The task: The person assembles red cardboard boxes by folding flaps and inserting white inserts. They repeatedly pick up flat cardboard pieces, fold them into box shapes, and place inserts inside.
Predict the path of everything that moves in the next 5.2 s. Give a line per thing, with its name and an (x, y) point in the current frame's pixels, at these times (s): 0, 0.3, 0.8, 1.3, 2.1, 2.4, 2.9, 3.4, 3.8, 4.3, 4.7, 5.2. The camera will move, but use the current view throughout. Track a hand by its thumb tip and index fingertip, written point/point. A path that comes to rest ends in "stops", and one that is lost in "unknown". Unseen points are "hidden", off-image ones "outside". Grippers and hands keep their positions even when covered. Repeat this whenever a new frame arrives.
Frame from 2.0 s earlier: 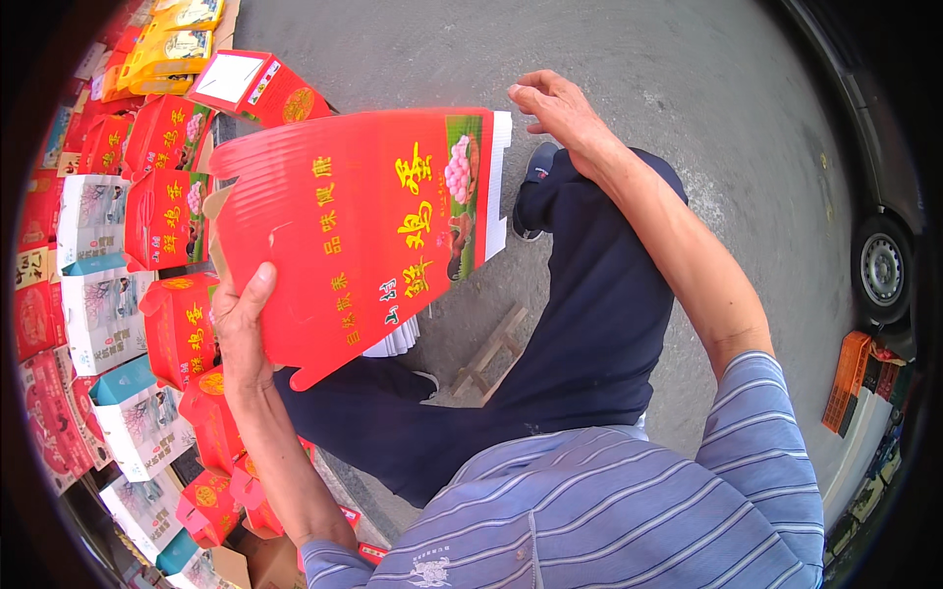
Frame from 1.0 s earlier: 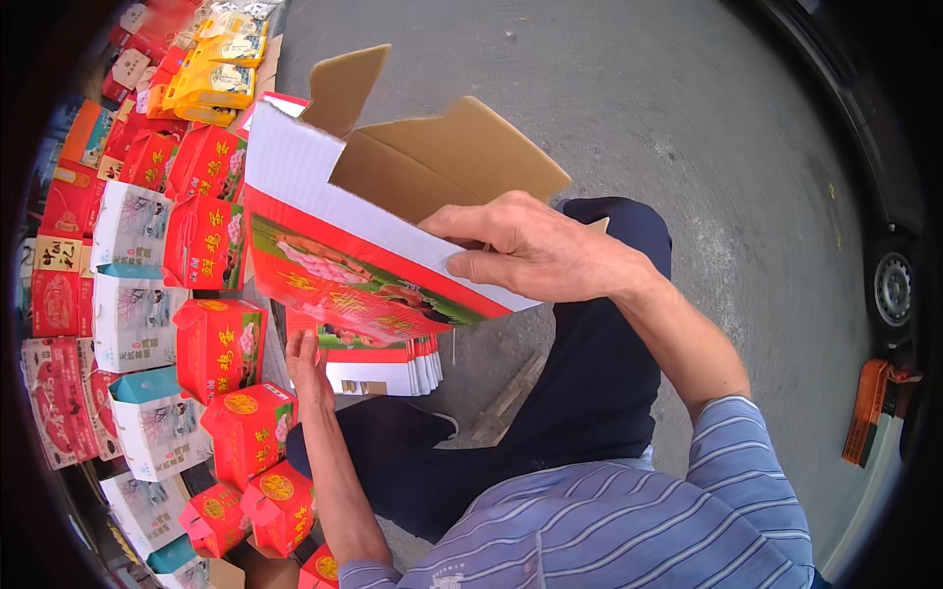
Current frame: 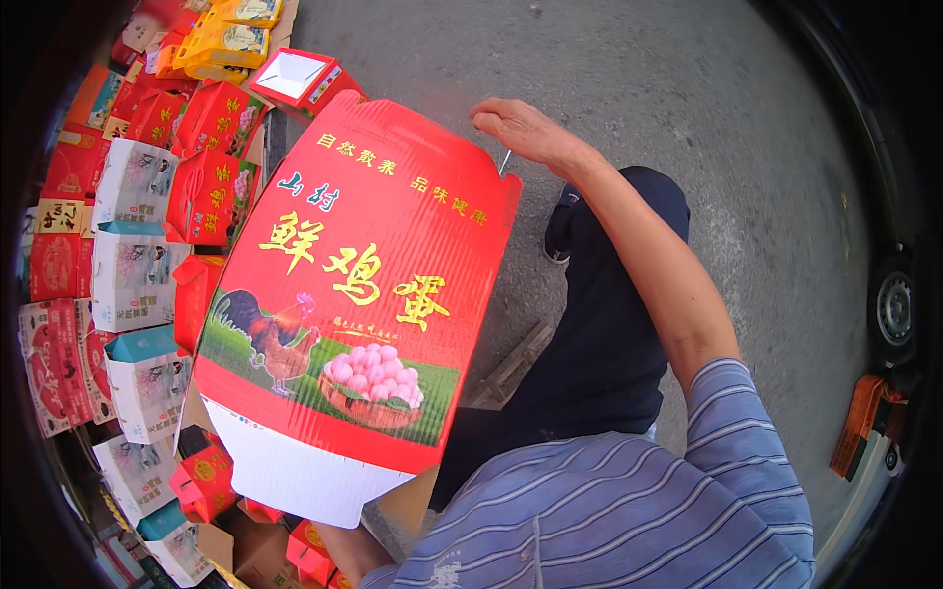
red cardboard egg gift box: (354, 294) (387, 298) (423, 317) (386, 316) (350, 296) (347, 302) (378, 314) (429, 326) (460, 305) (471, 319) (486, 284) (453, 273)
left hand: (260, 411)/(274, 388) (254, 414)/(267, 394) (255, 445)/(266, 428) (280, 453)/(291, 439) (276, 425)/(289, 412) (271, 428)/(285, 415) (255, 353)/(270, 341) (373, 295)/(374, 284) (386, 299)/(377, 261) (406, 305)/(394, 277) (418, 402)/(393, 353) (415, 356)/(402, 319)
right hand: (467, 122)/(464, 124) (461, 158)/(441, 161) (504, 208)/(485, 195) (480, 195)/(468, 178) (457, 192)/(414, 170) (500, 193)/(474, 188) (518, 170)/(511, 163) (468, 339)/(476, 252) (524, 287)/(510, 225) (475, 227)/(469, 205) (507, 176)/(515, 180) (514, 187)/(516, 181)

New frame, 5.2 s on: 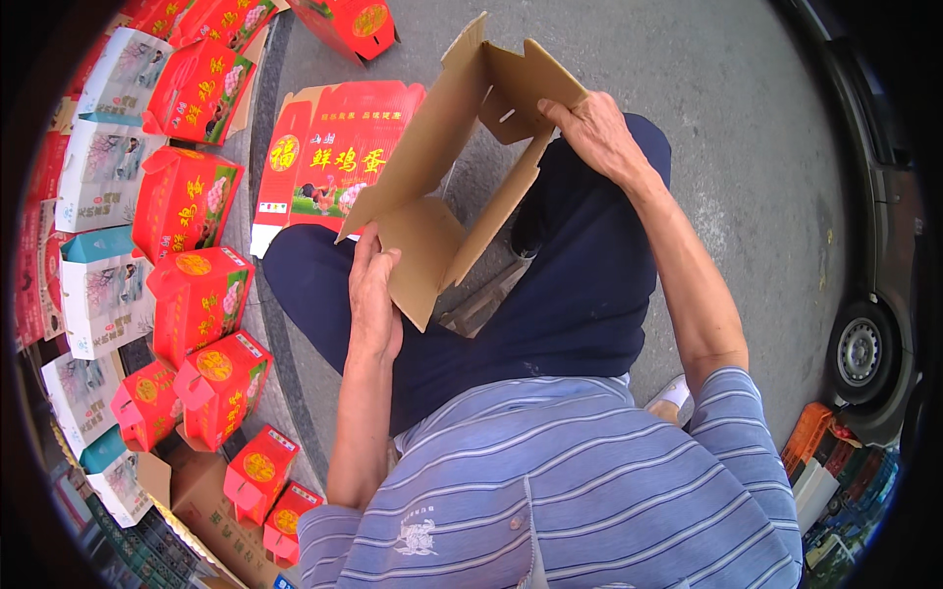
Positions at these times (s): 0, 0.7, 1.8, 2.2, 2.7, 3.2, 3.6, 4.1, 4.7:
red cardboard egg gift box: (460, 174) (458, 179) (446, 206) (422, 223) (427, 217) (428, 213) (423, 214) (416, 217) (404, 224)
left hand: (399, 254)/(388, 217) (381, 262)/(370, 218) (336, 325)/(355, 301) (272, 317)/(302, 294) (291, 307)/(312, 292) (272, 306)/(300, 294) (276, 310)/(299, 300) (278, 318)/(303, 307) (295, 314)/(323, 308)
right hand: (545, 103)/(543, 102) (555, 110)/(559, 116) (583, 117)/(582, 124) (580, 185)/(578, 173) (579, 205)/(566, 164) (628, 164)/(570, 138) (557, 158)/(526, 124) (506, 176)/(520, 107) (524, 157)/(526, 104)

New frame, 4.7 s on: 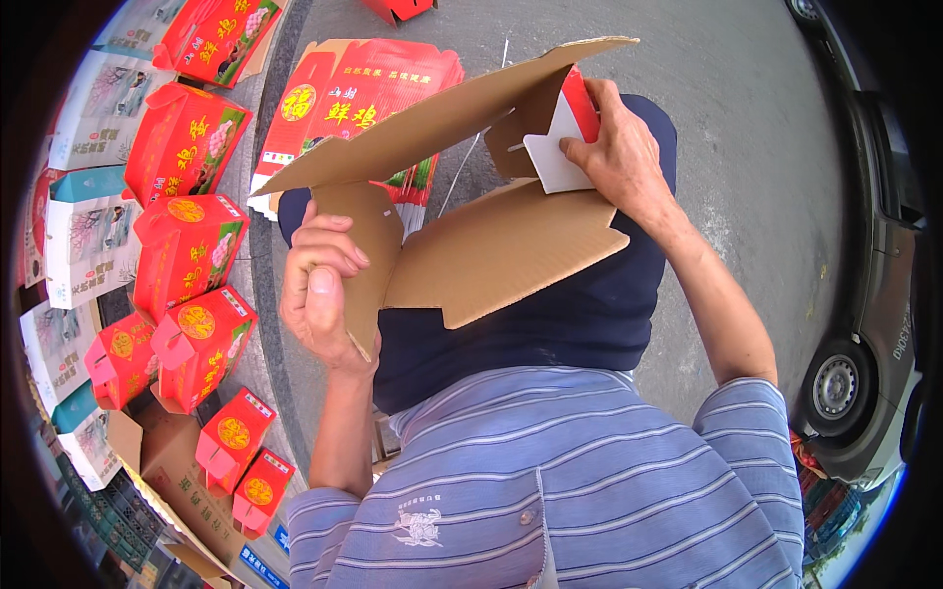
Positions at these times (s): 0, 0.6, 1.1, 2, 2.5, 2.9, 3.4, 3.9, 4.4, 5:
red cardboard egg gift box: (449, 188) (459, 197) (456, 194) (456, 176) (452, 182) (453, 181) (448, 173) stops
left hand: (319, 273)/(348, 270) (370, 231)/(374, 197) (378, 194)/(276, 181) (376, 190)/(315, 152) (361, 189)/(319, 156) (355, 191)/(318, 161) (352, 188)/(316, 161) (376, 205)/(311, 147) (386, 220)/(308, 163) (404, 240)/(325, 178)
right hand: (572, 142)/(583, 90) (588, 155)/(584, 103) (586, 156)/(584, 105) (576, 127)/(575, 58) (569, 129)/(565, 55) (621, 225)/(586, 143) (579, 221)/(555, 193) (556, 230)/(548, 210) (545, 215)/(549, 190) (553, 219)/(547, 193)

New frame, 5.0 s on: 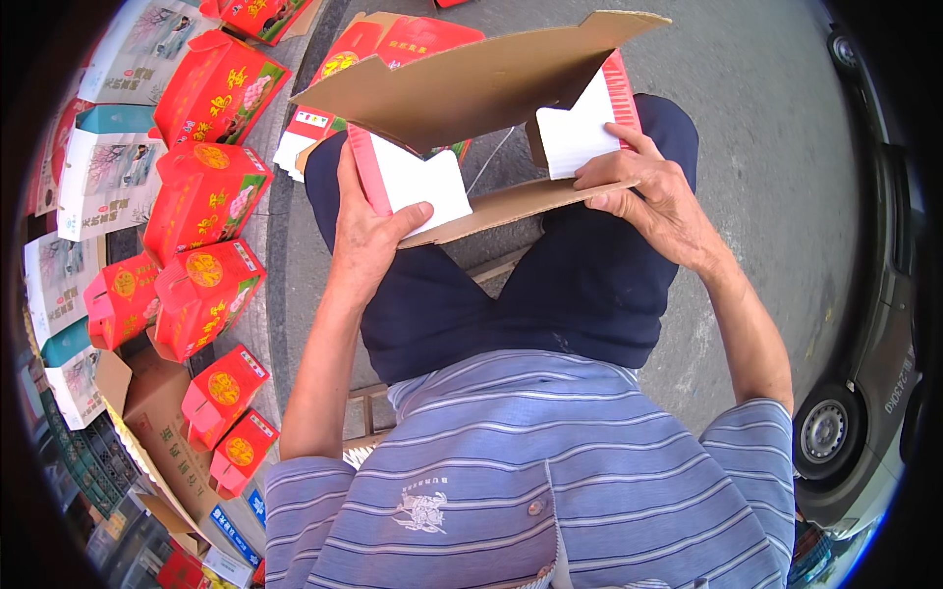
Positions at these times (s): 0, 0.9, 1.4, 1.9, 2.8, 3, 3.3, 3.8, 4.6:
red cardboard egg gift box: (486, 140) (493, 115) (486, 109) (522, 156) (542, 208) (570, 213) (604, 227) (577, 215) (575, 215)
left hand: (436, 205)/(364, 135) (447, 221)/(352, 156) (442, 210)/(354, 143) (440, 320)/(308, 194) (371, 273)/(385, 209) (408, 319)/(413, 240) (384, 462)/(470, 266) (561, 79)/outside (515, 60)/outside
right hand: (587, 203)/(583, 181) (575, 157)/(598, 156) (565, 170)/(586, 164) (618, 270)/(641, 247) (638, 301)/(648, 258) (673, 262)/(689, 214) (695, 234)/(701, 180) (653, 217)/(659, 153) (577, 111)/(567, 12)

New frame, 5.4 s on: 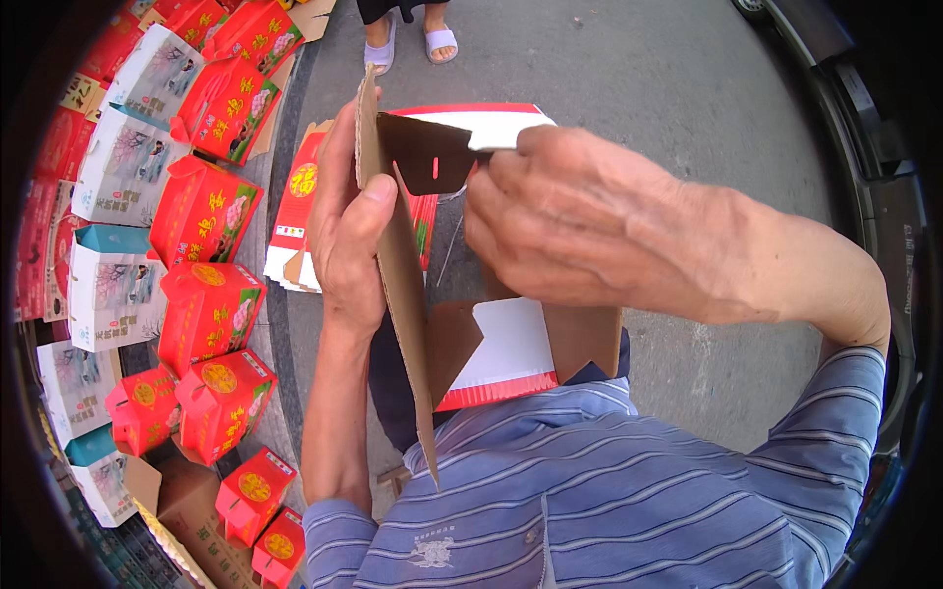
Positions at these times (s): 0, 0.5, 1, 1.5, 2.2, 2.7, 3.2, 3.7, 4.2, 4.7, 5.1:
red cardboard egg gift box: (479, 280) (487, 259) (515, 246) (512, 253) (486, 241) (515, 250) (484, 234) (461, 257) (481, 245) (461, 249) (488, 263)
left hand: (386, 186)/(368, 105) (382, 165)/(364, 96) (421, 144)/(401, 76) (431, 137)/(418, 74) (400, 175)/(379, 96) (469, 223)/(449, 122) (454, 199)/(412, 122) (445, 185)/(386, 154) (450, 201)/(396, 154) (428, 206)/(367, 169) (419, 198)/(373, 157)
right hand: (537, 217)/(526, 206) (521, 171)/(517, 153) (533, 319)/(510, 297) (551, 445)/(553, 419) (514, 119)/(501, 112) (522, 75)/(507, 73) (498, 84)/(493, 82) (508, 107)/(502, 91) (525, 93)/(509, 80) (496, 140)/(483, 111) (496, 144)/(488, 132)

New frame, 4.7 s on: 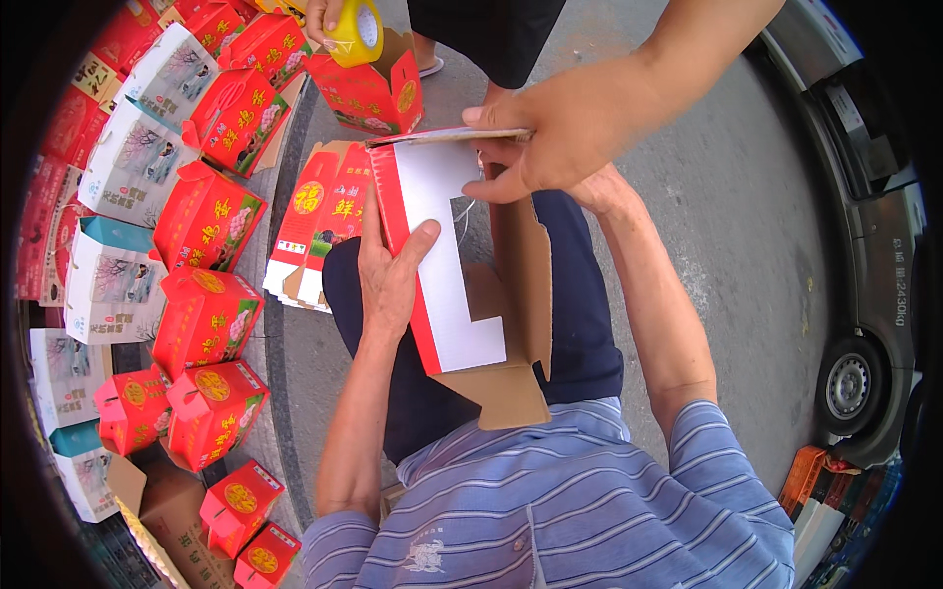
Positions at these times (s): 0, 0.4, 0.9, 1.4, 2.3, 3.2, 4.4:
red cardboard egg gift box: (464, 265) (489, 279) (466, 279) (441, 258) (464, 282) (475, 268) (465, 264)
left hand: (436, 222)/(379, 186) (428, 215)/(386, 175) (453, 196)/(401, 161) (375, 182)/(292, 162) (362, 304)/(335, 297) (362, 244)/(315, 217) (392, 208)/(372, 206)
right hand: (500, 164)/(489, 138) (500, 168)/(493, 157) (467, 172)/(469, 148) (386, 151)/(380, 132) (334, 270)/(308, 243) (574, 216)/(571, 186) (561, 226)/(566, 198)

